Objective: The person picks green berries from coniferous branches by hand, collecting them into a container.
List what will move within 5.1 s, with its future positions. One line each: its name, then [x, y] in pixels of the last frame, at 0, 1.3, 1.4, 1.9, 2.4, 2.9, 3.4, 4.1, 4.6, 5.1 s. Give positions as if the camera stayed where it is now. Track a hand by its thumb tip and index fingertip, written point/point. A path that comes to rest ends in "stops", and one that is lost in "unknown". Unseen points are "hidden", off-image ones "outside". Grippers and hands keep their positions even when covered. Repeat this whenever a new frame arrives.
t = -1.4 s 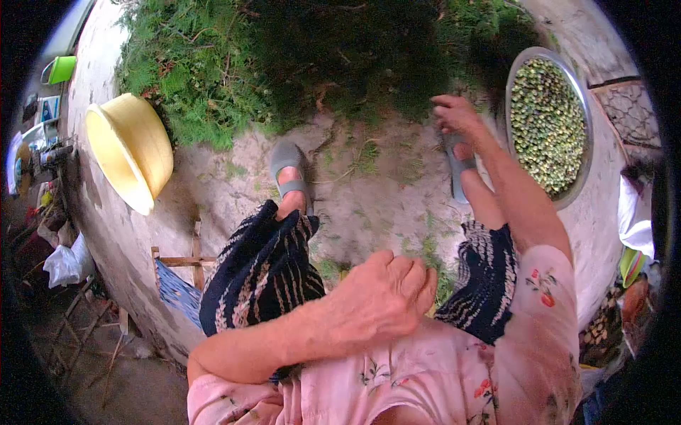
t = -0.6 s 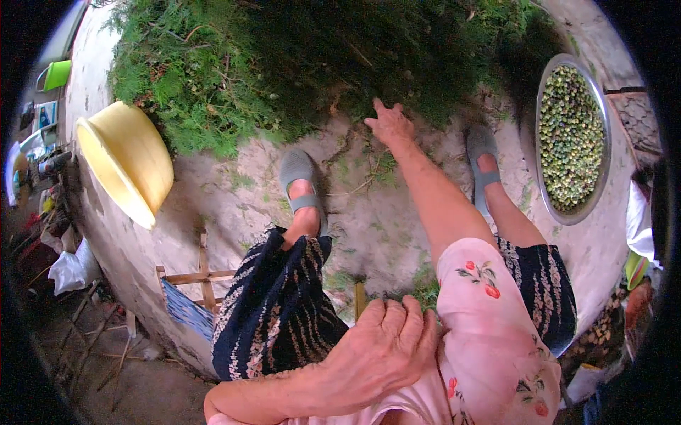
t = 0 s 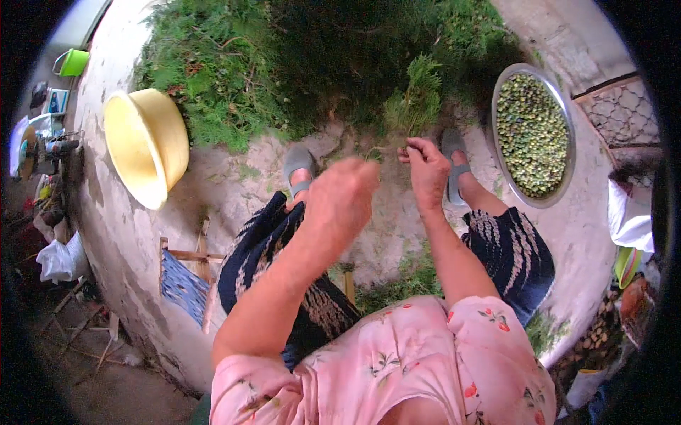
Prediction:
small conifer sprig with berries: [413, 101] [404, 318] [404, 316] [404, 312] [404, 314] [404, 309] [401, 304] [415, 299] [397, 306] [383, 299]
small handful of green berries: hidden hidden hidden [415, 307] [416, 308] [416, 308] [418, 277] [436, 284] [448, 288] hidden
left hand: [370, 190]/[373, 161] [406, 316]/[403, 310] [406, 314]/[405, 312] [406, 312]/[406, 314] [405, 314]/[402, 314] [402, 315]/[406, 313] [401, 309]/[397, 307] [399, 311]/[398, 305] [398, 314]/[396, 297] [398, 314]/[389, 292]
right hand: [412, 147]/[408, 140] [414, 305]/[420, 296] [418, 302]/[422, 292] [419, 285]/[427, 277] [420, 292]/[426, 288] [423, 286]/[424, 274] [416, 281]/[421, 273] [450, 259]/[458, 252] [460, 282]/[455, 268] [445, 292]/[451, 275]

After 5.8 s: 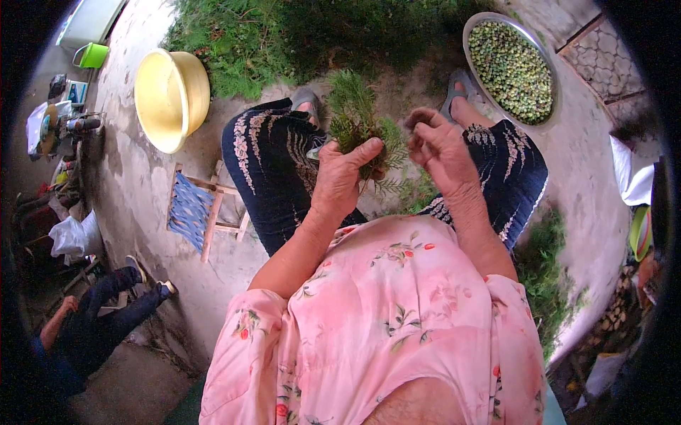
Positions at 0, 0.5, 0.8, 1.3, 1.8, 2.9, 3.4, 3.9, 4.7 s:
small conifer sprig with berries: [361, 130] [364, 132] [391, 122] [560, 181] hidden hidden hidden hidden hidden
left hand: [377, 141]/[376, 135] [373, 143]/[370, 137] [395, 142]/[396, 133] [315, 46]/[318, 42] [269, 28]/[273, 29] [238, 113]/[246, 104] [253, 79]/[260, 73] [315, 26]/[325, 35] [274, 24]/[288, 23]
right hand: [419, 120]/[413, 116] [553, 84]/[538, 74] [415, 109]/[411, 97] [572, 177]/[571, 175] [423, 92]/[417, 83] [378, 93]/[371, 83] [396, 90]/[394, 85] [349, 50]/[348, 43] [362, 139]/[358, 128]

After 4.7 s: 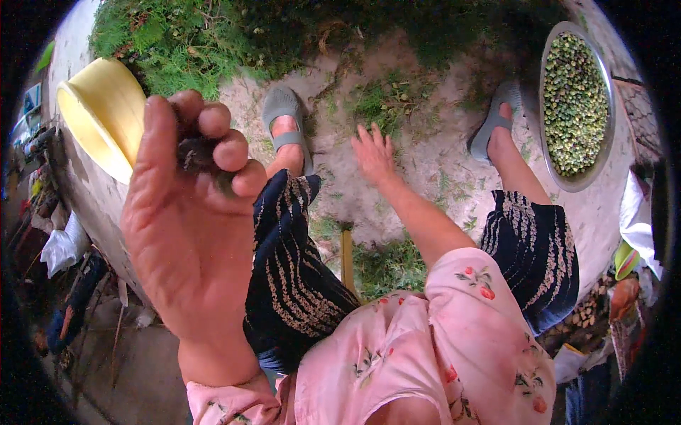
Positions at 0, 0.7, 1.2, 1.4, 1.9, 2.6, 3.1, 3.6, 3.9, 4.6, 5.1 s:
conifer sprig with brown stem: [381, 104] [386, 110] [407, 57] [491, 125] [486, 252] [590, 238] [582, 219] [546, 237] [531, 270] [557, 288] [600, 249]
handful of green berries: [202, 159] [155, 180] hidden hidden hidden hidden hidden [402, 103] [397, 107] [386, 115] [379, 120]
left hand: [146, 118]/[189, 96] [111, 126]/[156, 82] [381, 76]/[381, 64] [426, 67]/[413, 40] [448, 78]/[459, 61] [512, 74]/[484, 37] [527, 86]/[505, 57] outside [525, 127]/[501, 98] [543, 100]/[488, 100] outside
right hand: [359, 155]/[355, 139] [409, 106]/[415, 103] [467, 75]/[469, 62] [543, 107]/[565, 46] [525, 77]/[488, 58] unknown

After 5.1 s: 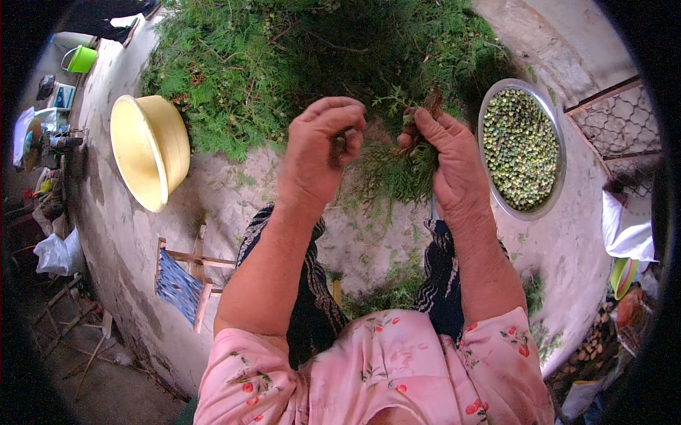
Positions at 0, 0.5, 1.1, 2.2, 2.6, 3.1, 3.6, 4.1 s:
conifer sprig with brown stem: [404, 154] [402, 159] [408, 152] [400, 127] [402, 126] [394, 119] [382, 119] [430, 117]
handful of green berries: [339, 147] hidden hidden hidden [369, 163] [363, 156] [356, 149] [348, 141]
left hand: [356, 105]/[358, 105] [400, 139]/[398, 134] [392, 126]/[393, 134] [396, 136]/[392, 142] [382, 125]/[383, 127] [402, 138]/[396, 147] [396, 139]/[388, 144] [357, 118]/[370, 111]
right hand: [422, 112]/[414, 115] [409, 119]/[404, 124] [447, 97]/[422, 106] [405, 121]/[407, 115] [415, 113]/[413, 111] [427, 111]/[424, 106] [403, 119]/[400, 116] [455, 95]/[433, 100]

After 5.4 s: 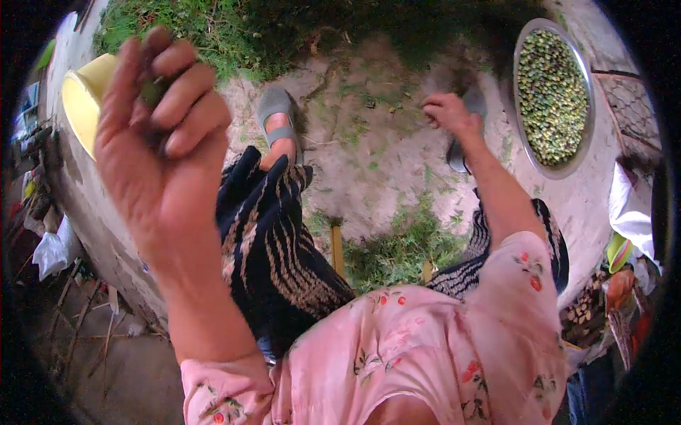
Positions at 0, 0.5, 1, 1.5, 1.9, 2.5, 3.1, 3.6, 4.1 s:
handful of green berries: [152, 98] [116, 135] hidden hidden hidden hidden hidden [314, 144] hidden
left hand: [128, 51]/[154, 40] [97, 89]/[107, 99] [105, 78]/[118, 89] [347, 130]/[356, 111] [335, 185]/[328, 186] [369, 250]/[380, 215] [398, 190]/[381, 152] [323, 66]/[341, 77] [362, 74]/[368, 80]
right hand: [425, 109]/[422, 107] [385, 118]/[387, 113] [369, 121]/[369, 115] [390, 188]/[385, 183] [450, 118]/[445, 103] [389, 117]/[394, 112] [409, 100]/[406, 101] [380, 119]/[384, 110] [412, 101]/[407, 95]

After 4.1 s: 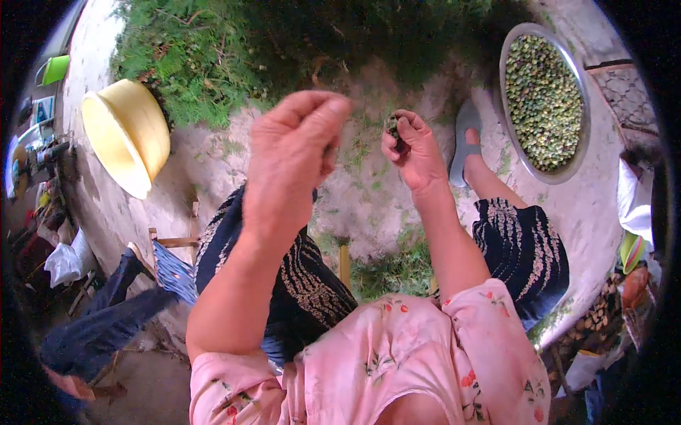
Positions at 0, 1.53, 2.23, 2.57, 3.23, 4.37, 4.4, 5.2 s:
bushy conifer branch: hidden hidden hidden hidden [407, 52] [371, 133] stops
left hand: [339, 102]/[348, 106] [417, 207]/[423, 187] [434, 189]/[444, 182] [390, 188]/[408, 185] [333, 153]/[344, 157] [335, 153]/[347, 157] [334, 153]/[348, 156] [407, 192]/[395, 198]
right hand: [400, 122]/[396, 117] [413, 155]/[381, 163] [537, 116]/[524, 112] [509, 71]/[509, 72] [408, 75]/[414, 77] [402, 111]/[404, 107] [401, 113]/[403, 108] [460, 80]/[463, 75]

